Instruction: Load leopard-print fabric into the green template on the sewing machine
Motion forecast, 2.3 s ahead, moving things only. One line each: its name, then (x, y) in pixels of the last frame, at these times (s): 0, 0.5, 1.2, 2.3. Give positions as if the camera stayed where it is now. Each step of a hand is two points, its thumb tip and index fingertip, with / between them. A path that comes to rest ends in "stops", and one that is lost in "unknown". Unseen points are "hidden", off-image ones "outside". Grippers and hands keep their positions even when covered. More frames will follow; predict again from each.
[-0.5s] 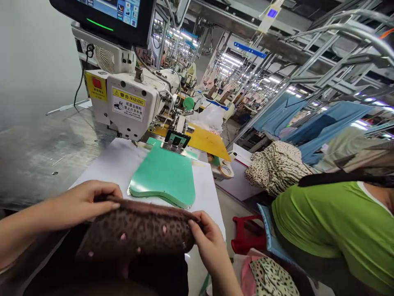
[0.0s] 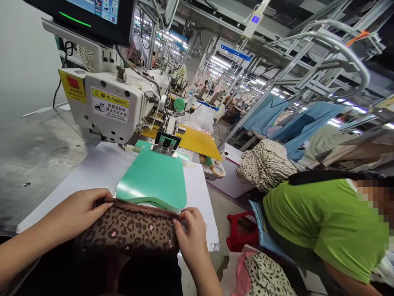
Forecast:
brown leopard-print fabric piece: (130, 230) (137, 225) (142, 201) (117, 190)
left hand: (110, 201)/(108, 207) (127, 179)/(122, 183) unknown
right hand: (178, 220)/(178, 221) (184, 195)/(184, 198) (183, 170)/(183, 174) (183, 167)/(185, 172)

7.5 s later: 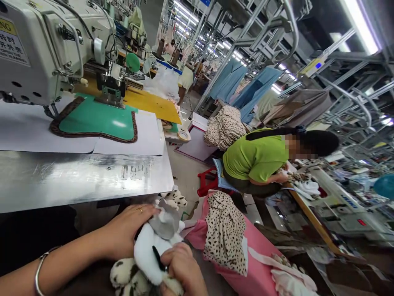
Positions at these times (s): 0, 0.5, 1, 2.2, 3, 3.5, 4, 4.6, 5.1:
bundle of white and spotted plush pieces: (151, 251) (149, 258) (154, 258) (152, 247) (149, 244) (150, 242) (155, 233) (154, 240) (153, 241)
white plush piece with black bow: (155, 251) (215, 239) (162, 238) (157, 225) (155, 226) (158, 222) (160, 224) (155, 227) (157, 230)
left hand: (146, 248)/(158, 213) (150, 246)/(161, 209) (147, 234)/(159, 215) (108, 273)/(127, 279) (100, 267)/(117, 257) (121, 246)/(134, 235) (155, 243)/(173, 232) (150, 244)/(156, 229) (146, 244)/(155, 228)
right hand: (160, 279)/(160, 276) (221, 269)/(226, 285) (195, 237)/(184, 238) (170, 216)/(174, 203) (180, 212)/(179, 204) (175, 215)/(176, 214) (176, 219)/(169, 225) (170, 219)/(172, 213) (170, 223)/(176, 225)

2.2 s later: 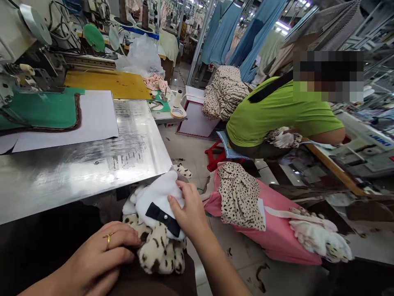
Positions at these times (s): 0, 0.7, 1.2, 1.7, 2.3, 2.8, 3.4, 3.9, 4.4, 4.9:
bundle of white and spotted plush pieces: (157, 229) (152, 227) (153, 224) (158, 215) (159, 221) (158, 223) (154, 225) stops
white plush piece with black bow: (161, 207) (156, 209) (158, 204) (161, 206) (158, 209) (161, 211) (157, 213) stops
left hand: (115, 259)/(134, 262) (108, 255)/(122, 244) (120, 234)/(131, 222) (158, 224)/(175, 210) (154, 226)/(157, 211) (149, 227)/(155, 210) (142, 227)/(152, 230) (135, 231)/(145, 239) (136, 231)/(147, 236) (137, 228)/(146, 230)
right hand: (172, 196)/(176, 183) (180, 190)/(179, 183) (177, 194)/(178, 193) (177, 198)/(172, 205) (174, 198)/(175, 193) (175, 202)/(180, 203) (173, 204)/(178, 205) (172, 204)/(171, 198) (170, 204)/(170, 203) (170, 203)/(175, 203)

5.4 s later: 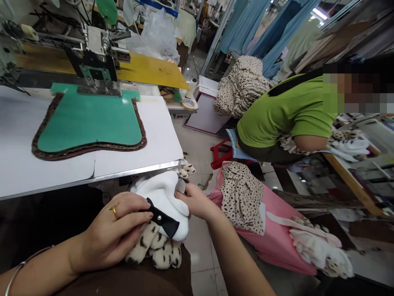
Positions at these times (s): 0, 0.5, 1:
bundle of white and spotted plush pieces: (159, 220) (163, 218) (166, 210)
white plush piece with black bow: (163, 206) (166, 202) (173, 199)
left hand: (138, 219)/(151, 216) (150, 221)/(169, 204) (169, 203)/(170, 192)
right hand: (173, 193)/(175, 198) (171, 193)/(172, 195) (168, 188)/(167, 184)

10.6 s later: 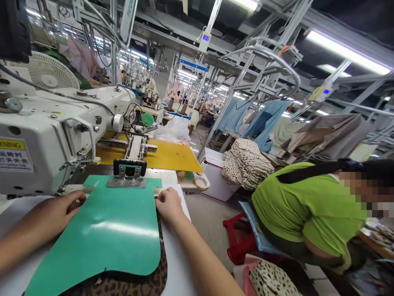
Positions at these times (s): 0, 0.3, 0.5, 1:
brown leopard-print fabric piece: (132, 281) (161, 239) (160, 232) (109, 279)
left hand: (85, 206)/(85, 204) (80, 209)/(86, 210) (86, 206)/(94, 204) (81, 209)/(97, 204)

